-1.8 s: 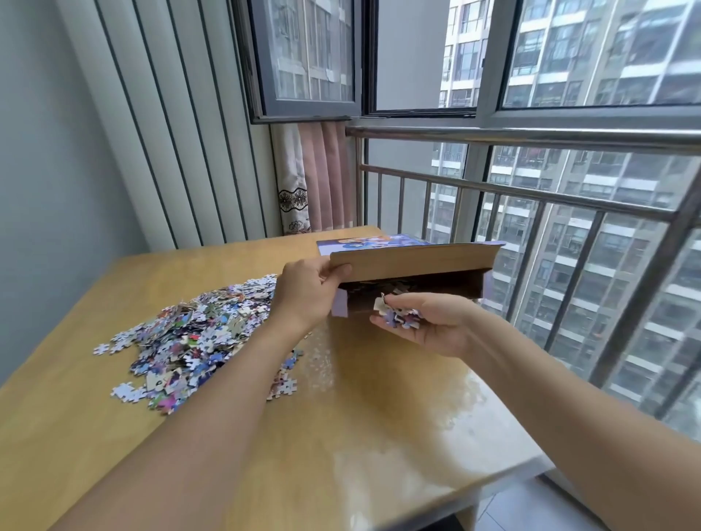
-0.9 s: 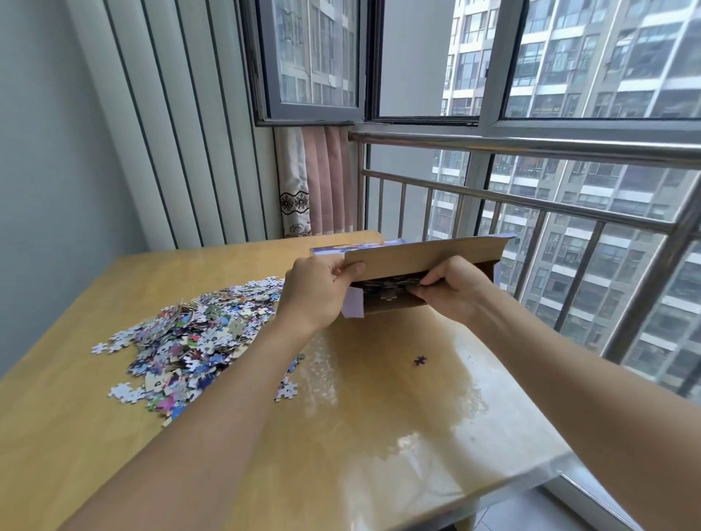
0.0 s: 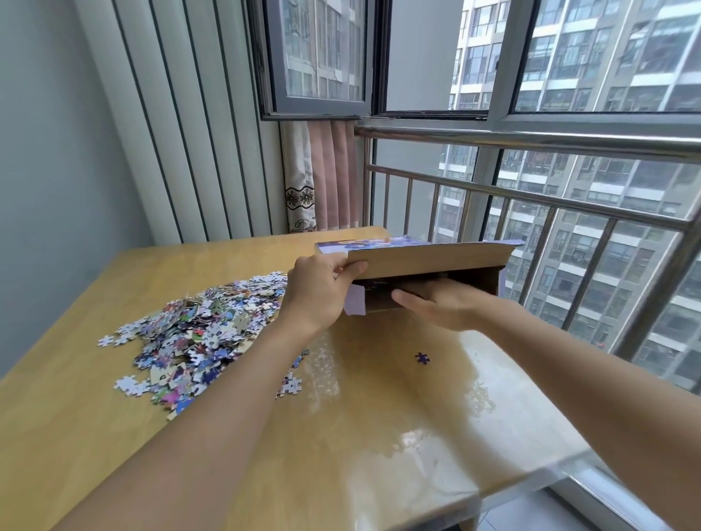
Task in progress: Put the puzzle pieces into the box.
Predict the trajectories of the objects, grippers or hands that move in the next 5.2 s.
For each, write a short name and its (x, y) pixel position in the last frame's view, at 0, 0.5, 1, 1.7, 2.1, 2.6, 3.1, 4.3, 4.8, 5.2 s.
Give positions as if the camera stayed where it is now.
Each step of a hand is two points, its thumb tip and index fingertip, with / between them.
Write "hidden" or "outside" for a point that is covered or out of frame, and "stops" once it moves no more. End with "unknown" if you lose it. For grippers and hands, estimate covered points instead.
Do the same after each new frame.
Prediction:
purple jigsaw puzzle box: (414, 264) (400, 274) (396, 280) (396, 292) stops
single dark puzzle piece: (422, 358) (422, 358) (401, 383) (365, 427) (346, 499) (331, 387) hidden hidden hidden hidden
handful of puzzle pieces: hidden hidden hidden hidden hidden hidden hidden (243, 342) (266, 323) (271, 311)
left hand: (362, 259)/(359, 266) (363, 292)/(362, 294) (362, 314)/(351, 338) (344, 384)/(336, 391) (329, 449)/(337, 446) (298, 385)/(305, 385) (183, 351)/(162, 344) (181, 342)/(166, 341) (190, 335)/(181, 328) (219, 351)/(217, 339)
right hand: (393, 295)/(387, 299) (427, 364)/(422, 339) (415, 380)/(413, 373) (370, 437)/(361, 426) outside/(335, 495) (323, 399)/(323, 399) (242, 338)/(241, 341) (248, 349)/(252, 333) (248, 323)/(264, 332) (252, 311)/(260, 314)

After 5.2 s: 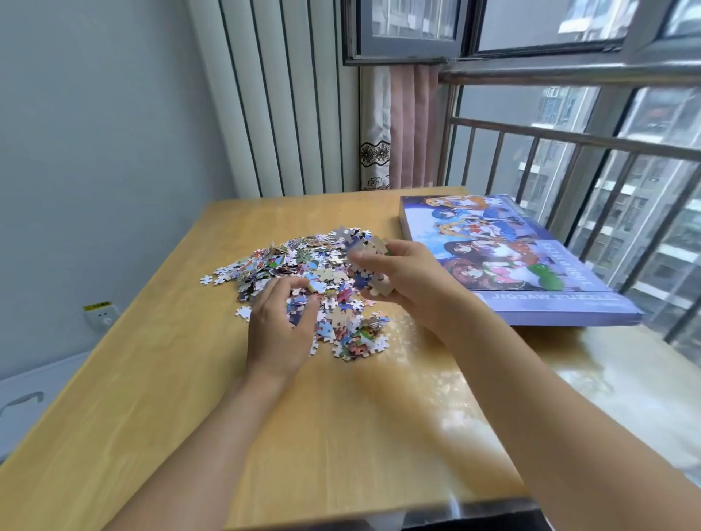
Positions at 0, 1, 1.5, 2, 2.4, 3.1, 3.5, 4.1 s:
purple jigsaw puzzle box: (495, 252) (506, 239) (510, 230) (517, 228) (516, 223) (518, 233) (521, 229) (522, 227)
handful of puzzle pieces: (367, 261) (522, 289) (519, 262) (507, 256) (514, 251) hidden hidden hidden
left hand: (313, 296)/(310, 285) (471, 235)/(461, 238) (476, 217)/(467, 221) (479, 208)/(474, 214) (473, 203)/(471, 206) (480, 213)/(478, 214) (465, 200)/(464, 201) (465, 199)/(462, 198)
right hand: (349, 259)/(354, 263) (505, 285)/(502, 292) (519, 260)/(512, 254) (543, 269)/(535, 243) (541, 255)/(542, 238) (494, 282)/(481, 266) (525, 279)/(559, 294) (514, 269)/(512, 258)

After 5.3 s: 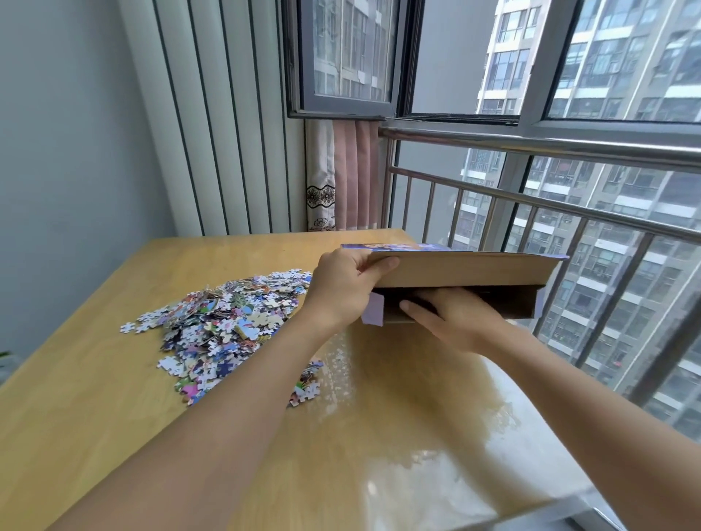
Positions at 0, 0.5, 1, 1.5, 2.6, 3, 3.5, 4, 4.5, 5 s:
purple jigsaw puzzle box: (447, 274) (429, 289) (431, 301) stops
pile of puzzle pieces: (232, 331) (232, 331) (232, 331) (234, 342) (231, 353) (235, 352) (234, 355) (235, 354) (237, 343) (237, 343)
handful of puzzle pieces: hidden hidden hidden hidden hidden hidden (276, 306) (273, 296) (298, 304) (354, 305)
left hand: (393, 257)/(390, 266) (399, 318)/(403, 325) (280, 297)/(285, 293) (192, 305)/(166, 299) (220, 305)/(212, 293) (222, 304)/(232, 296) (243, 322)/(244, 304) (245, 321)/(245, 298) (242, 301)/(245, 289) (326, 347)/(329, 305)
right hand: (403, 302)/(401, 301) (387, 365)/(386, 371) (328, 309)/(325, 291) (299, 285)/(300, 290) (239, 324)/(278, 280) (247, 339)/(282, 301) (257, 316)/(286, 312) (260, 302)/(278, 290) (296, 296)/(289, 297) (346, 294)/(339, 299)

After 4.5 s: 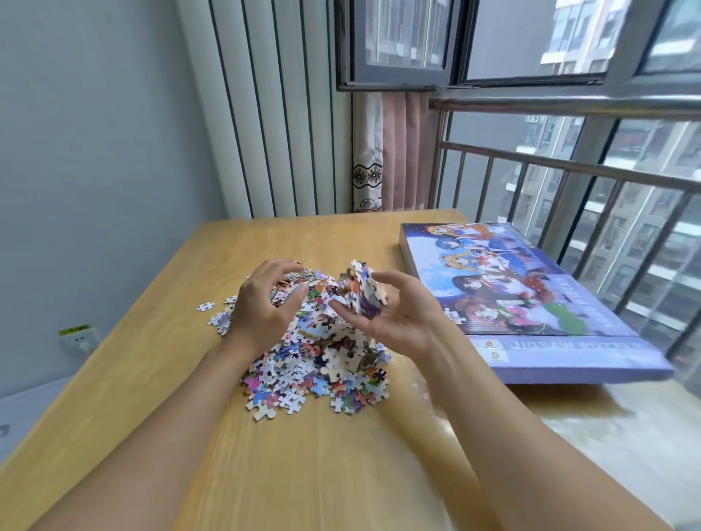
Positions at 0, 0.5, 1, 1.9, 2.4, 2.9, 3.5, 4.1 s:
purple jigsaw puzzle box: (504, 288) (504, 288) (504, 288) (501, 259) (504, 258) (513, 257) (501, 263) (499, 280)
handful of puzzle pieces: (363, 289) (427, 291) (482, 303) (520, 307) (497, 289) (497, 289) hidden hidden
left hand: (305, 285)/(306, 271) (394, 335)/(396, 290) (434, 339)/(452, 319) (458, 238)/(453, 261) (466, 236)/(457, 266) (466, 234)/(459, 268) (473, 248)/(465, 271) (424, 343)/(446, 326)
right hand: (361, 280)/(351, 280) (420, 279)/(409, 284) (476, 290)/(465, 290) (523, 290)/(504, 293) (595, 244)/(531, 244) (533, 266)/(521, 275) (500, 306)/(498, 309) (455, 274)/(417, 269)

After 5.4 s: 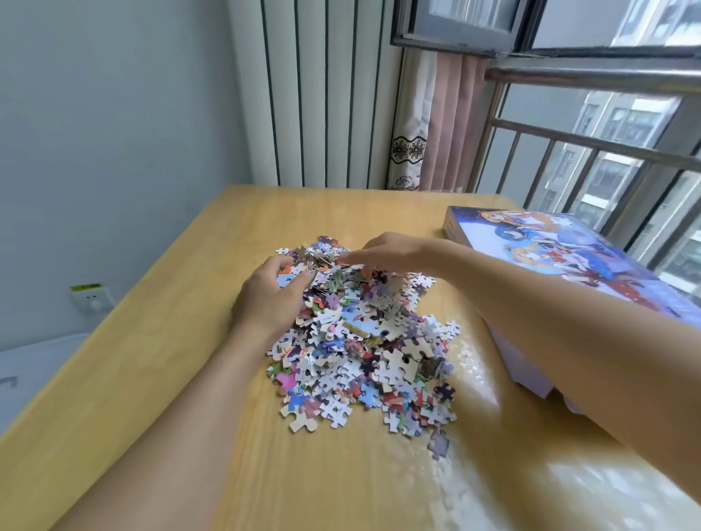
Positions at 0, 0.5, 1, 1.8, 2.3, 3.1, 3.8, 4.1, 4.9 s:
pile of puzzle pieces: (353, 337) (352, 339) (352, 339) (368, 340) stops
handful of puzzle pieces: hidden (375, 282) (376, 255) (405, 288) (417, 289) (447, 294) (610, 479) (672, 480) (648, 351)
left hand: (304, 267)/(291, 257) (311, 268)/(298, 253) (307, 263)/(299, 257) (402, 283)/(379, 253) (422, 309)/(406, 264) (425, 309)/(424, 284) (520, 416)/(540, 355) (598, 340)/(563, 341) (589, 260)/(559, 269)
right hand: (338, 255)/(360, 269) (328, 286)/(359, 282) (359, 246)/(373, 233) (405, 273)/(400, 278) (415, 277)/(405, 278) (442, 277)/(431, 282) (604, 445)/(572, 444) (661, 443)/(636, 443) (650, 327)/(630, 321)

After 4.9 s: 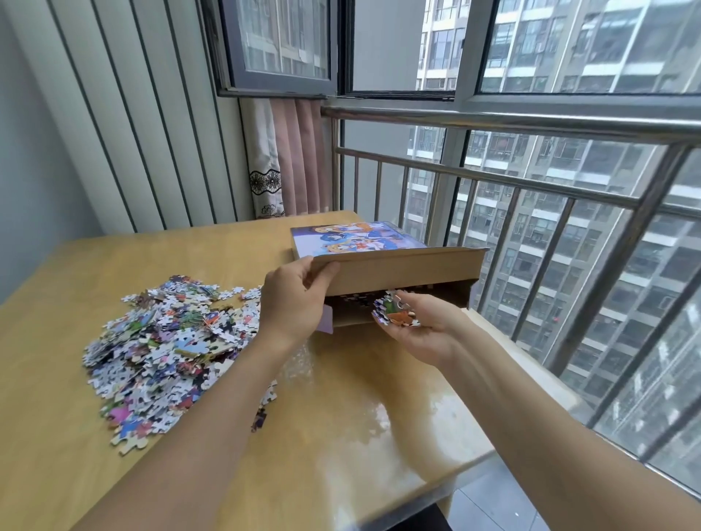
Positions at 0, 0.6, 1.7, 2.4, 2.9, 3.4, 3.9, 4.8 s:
purple jigsaw puzzle box: (378, 261) (373, 260) (372, 261) (360, 273) (350, 285) stops
pile of puzzle pieces: (170, 356) (170, 356) (170, 356) (170, 356) (183, 358) (183, 368) (182, 364) (189, 367)
handful of puzzle pieces: (394, 310) (367, 297) hidden hidden hidden hidden hidden hidden
handful of puzzle pieces: hidden hidden hidden hidden hidden (202, 333) (202, 330) (209, 290)
left hand: (334, 259)/(329, 268) (334, 254)/(330, 266) (317, 251)/(319, 254) (316, 332)/(326, 322) (152, 321)/(138, 310) (149, 328)/(119, 320) (173, 328)/(158, 314) (174, 304)/(162, 287)
right hand: (390, 294)/(384, 293) (390, 292)/(393, 276) (379, 313)/(398, 318) (321, 348)/(304, 356) (156, 367)/(216, 320) (192, 349)/(198, 320) (200, 341)/(200, 310) (199, 302)/(202, 271)

